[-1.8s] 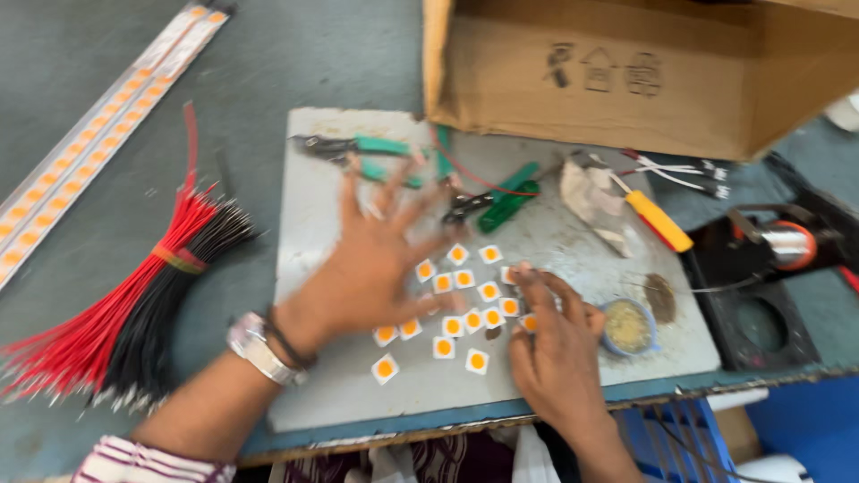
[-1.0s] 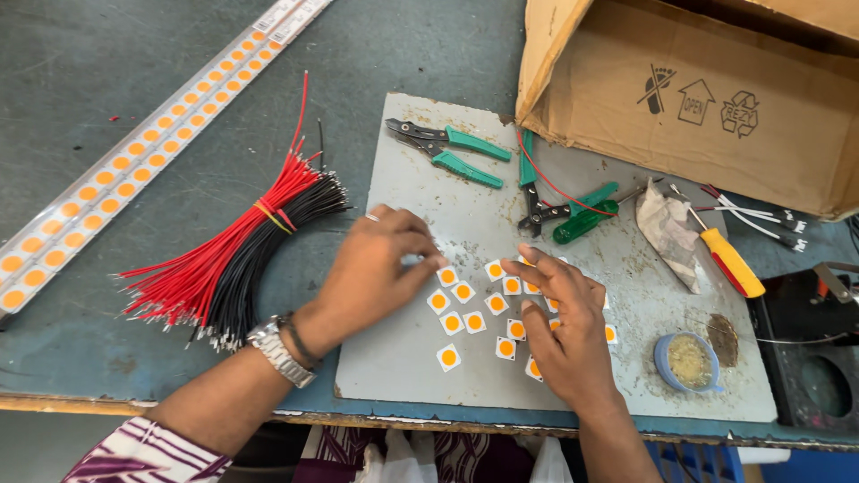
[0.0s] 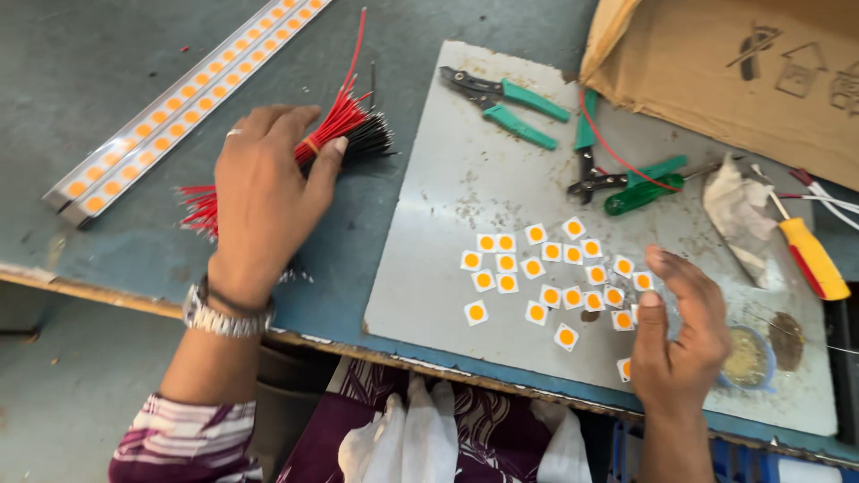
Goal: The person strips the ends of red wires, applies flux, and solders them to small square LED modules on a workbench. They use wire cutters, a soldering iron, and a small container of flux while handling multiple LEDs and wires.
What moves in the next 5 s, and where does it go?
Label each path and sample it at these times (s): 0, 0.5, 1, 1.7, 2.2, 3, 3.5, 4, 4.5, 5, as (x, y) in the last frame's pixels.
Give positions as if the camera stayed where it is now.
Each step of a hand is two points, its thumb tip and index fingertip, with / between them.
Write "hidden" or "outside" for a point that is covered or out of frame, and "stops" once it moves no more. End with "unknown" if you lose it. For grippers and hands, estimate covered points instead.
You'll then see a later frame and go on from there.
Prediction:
banded bundle of red and black wires: (289, 168) (326, 290) (382, 427) (382, 423) (384, 437) (361, 418) (344, 400) (346, 396) (348, 391) (350, 423)
small bunch of red wires: hidden hidden hidden hidden hidden (414, 387) (421, 383) (422, 370) (449, 372) (775, 414)
left hand: (356, 150)/(330, 109) (348, 322)/(350, 253) (359, 447)/(427, 421) (415, 464)/(429, 369) outside/(409, 361) (415, 441)/(410, 378) (396, 412)/(395, 381) unknown
right hand: (648, 289)/(654, 265) (620, 331)/(611, 308) (498, 334)/(460, 322) (429, 421)/(421, 392) (420, 435)/(408, 419) (409, 400)/(398, 374) (424, 386)/(411, 382) (422, 377)/(406, 373) (465, 364)/(443, 366) (845, 404)/outside

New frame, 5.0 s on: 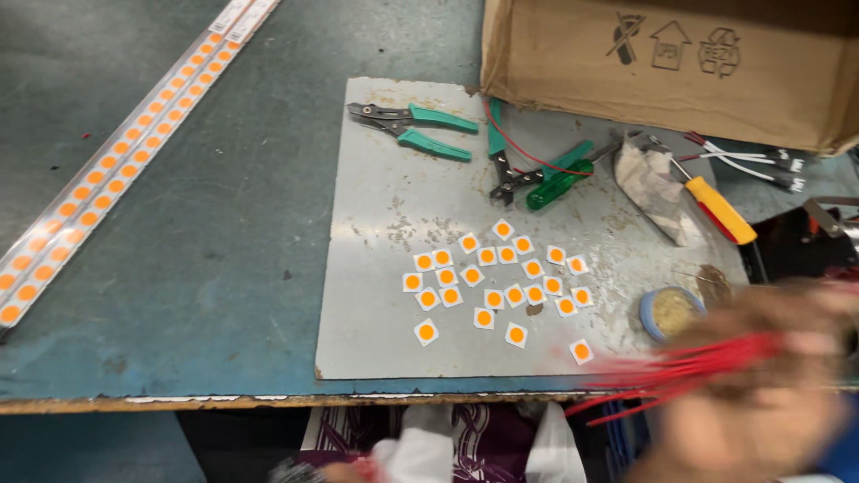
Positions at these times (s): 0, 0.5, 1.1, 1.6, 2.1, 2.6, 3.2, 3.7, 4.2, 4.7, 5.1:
banded bundle of red and black wires: (322, 474) (180, 270) stops
small bunch of red wires: (698, 365) (450, 423) (503, 408) (491, 402) (494, 399) (497, 401) (484, 407) (501, 407) (500, 404) (495, 396) (484, 411)
left hand: (331, 398)/(340, 378) (369, 406)/(355, 314) (495, 439)/(493, 425) (496, 430)/(506, 399) (479, 411)/(493, 426) (487, 417)/(483, 437) (488, 418)/(485, 433) (496, 426)/(502, 412) (483, 418)/(499, 416) (484, 417)/(497, 406) (480, 425)/(491, 415)
right hand: (749, 342)/(769, 336) (499, 378)/(478, 408) (512, 404)/(478, 400) (491, 410)/(479, 394) (512, 411)/(535, 336) (495, 409)/(525, 339) (488, 410)/(490, 366) (504, 412)/(486, 397) (504, 405)/(478, 391) (501, 402)/(478, 392) (495, 418)/(473, 396)

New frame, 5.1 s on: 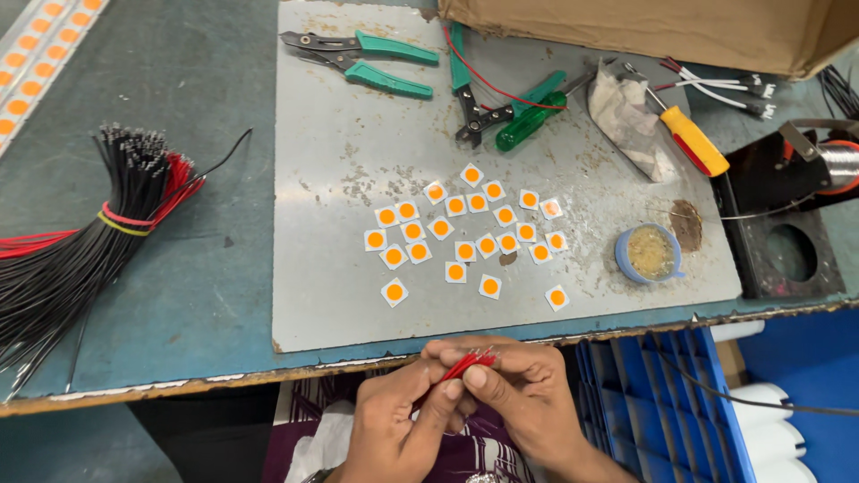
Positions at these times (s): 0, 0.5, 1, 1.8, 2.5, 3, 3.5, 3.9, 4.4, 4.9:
small bunch of red wires: (460, 368) (418, 371) (403, 373) (383, 373) hidden hidden (381, 387) (321, 392) (313, 397) (400, 376)
teal-handled wire stripper: (478, 111) (478, 111) (478, 111) (409, 105) (364, 70) (395, 48) (448, 9) (466, 61) (543, 346) (494, 380)
single loose red wire: (494, 89) (494, 89) (437, 63) (486, 96) stops
left hand: (456, 383)/(467, 370) (414, 379)/(425, 370) (402, 380)/(411, 375) (381, 381)/(389, 383) unknown
right hand: (472, 374)/(448, 353) (531, 92)/(518, 69) (437, 50)/(401, 19) (443, 116)/(405, 43) (399, 155)/(376, 63) unknown

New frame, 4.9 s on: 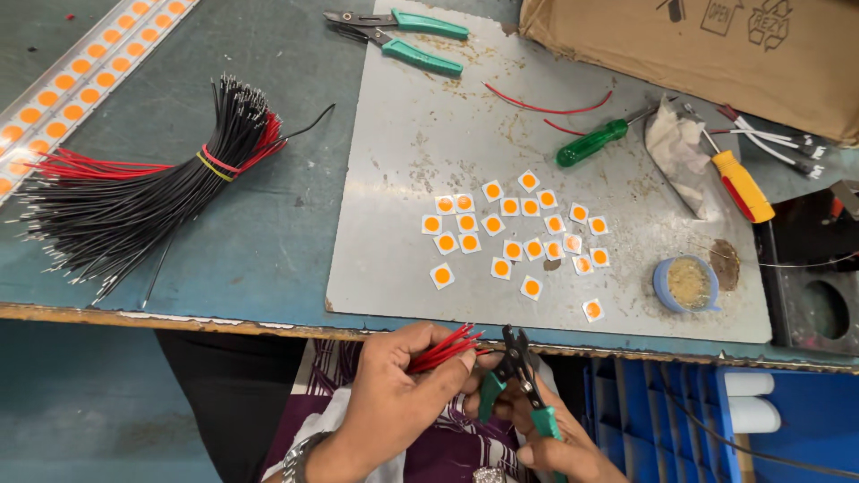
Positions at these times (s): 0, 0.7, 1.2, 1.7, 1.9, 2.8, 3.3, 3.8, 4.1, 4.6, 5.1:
small bunch of red wires: (440, 353) (453, 360) (453, 359) (450, 356) (451, 342) (458, 338) (450, 347) (449, 349) (450, 357) (455, 356) (458, 363)
teal-handled wire stripper: (521, 378) (499, 389) (495, 388) (503, 385) (515, 377) (511, 378) (505, 381) (503, 383) (502, 390) (534, 399) (505, 395)
left hand: (467, 359)/(475, 357) (473, 369)/(474, 359) (473, 371)/(473, 363) (477, 360)/(480, 360) (468, 347)/(473, 338) (457, 338)/(464, 346) (471, 349)/(470, 351) (468, 352)/(472, 356) (472, 364)/(475, 368) (471, 361)/(471, 353) (478, 367)/(483, 364)
right hand: (533, 464)/(482, 362) (502, 464)/(494, 366) (492, 458)/(480, 357) (502, 458)/(488, 360) (508, 449)/(486, 360) (514, 458)/(483, 365) (518, 461)/(477, 365) (519, 460)/(481, 369) (518, 468)/(481, 373) (524, 469)/(496, 378) (521, 472)/(490, 375)

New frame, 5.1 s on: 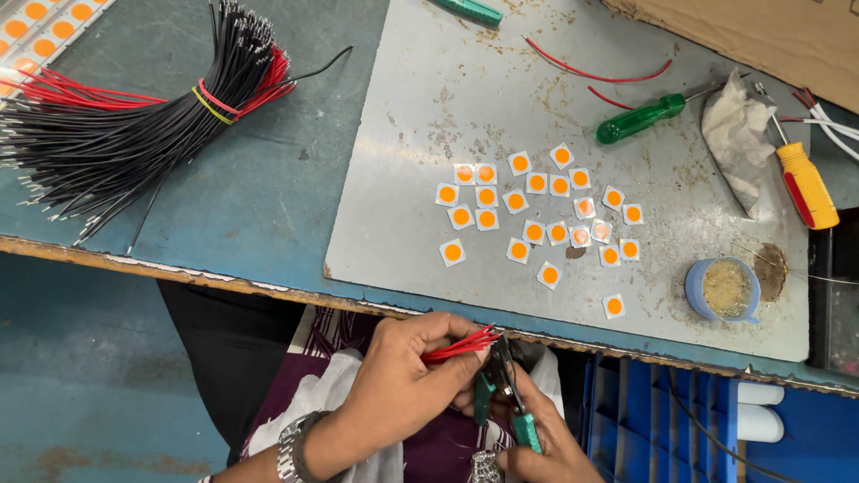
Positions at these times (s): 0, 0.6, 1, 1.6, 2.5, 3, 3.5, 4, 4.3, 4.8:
small bunch of red wires: (460, 347) (459, 347) (454, 341) (445, 324) (438, 325) (433, 326) (403, 311) (418, 307) (433, 316) (524, 371)
teal-handled wire stripper: (506, 381) (503, 380) (507, 369) (515, 364) (511, 366) (521, 391) (617, 38) (522, 6) (532, 9) (532, 9)
left hand: (481, 354)/(486, 351) (475, 355)/(484, 346) (474, 347)/(481, 342) (455, 331)/(455, 327) (438, 338)/(447, 324) (433, 340)/(449, 334) (384, 314)/(413, 341) (396, 312)/(426, 344) (415, 323)/(445, 356) (512, 374)/(517, 368)
right hand: (513, 462)/(492, 359) (505, 454)/(484, 357) (499, 441)/(482, 360) (501, 437)/(488, 351) (506, 442)/(484, 355) (543, 380)/(492, 375) (589, 119)/(596, 12) (517, 44)/outside (629, 179)/(629, 171) (523, 375)/(504, 359)

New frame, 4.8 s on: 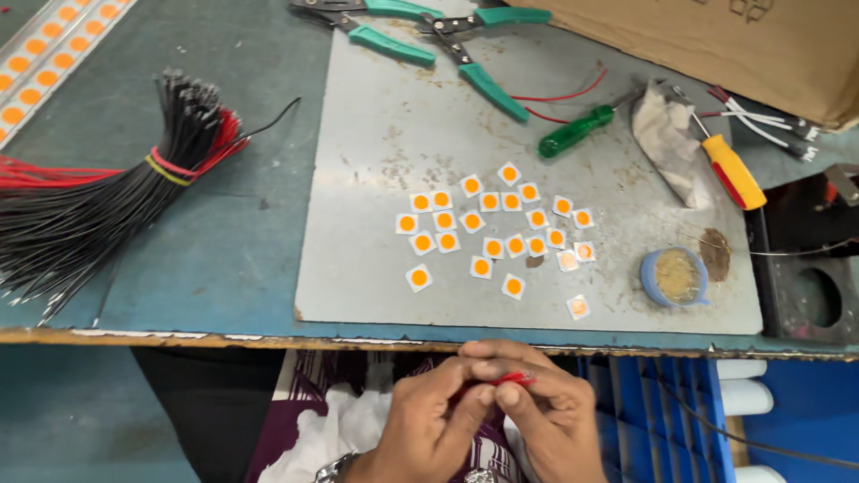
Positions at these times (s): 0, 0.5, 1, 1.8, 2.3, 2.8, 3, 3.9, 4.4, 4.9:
small bunch of red wires: (499, 382) (503, 377) (506, 370) (483, 390) (452, 363) (422, 371) (421, 388) (437, 385) stops
small blue flux container: (674, 276) (674, 276) (674, 276) (674, 276) (678, 278) (507, 352) (486, 358) (481, 370) (483, 363) (486, 371)
left hand: (487, 388)/(492, 381) (490, 393)/(499, 396) (492, 392)/(506, 390) (475, 398)/(475, 395) (437, 372)/(452, 391) (405, 384)/(412, 405) (401, 399)/(405, 420) (428, 387)/(404, 412) stops
right hand: (500, 386)/(482, 373) (503, 382)/(490, 351) (501, 379)/(514, 341) (642, 354)/(677, 338) (638, 289)/(746, 258) (481, 375)/(560, 321) (464, 384)/(546, 333) (455, 389)/(536, 362) (458, 384)/(537, 352) (459, 388)/(547, 365)

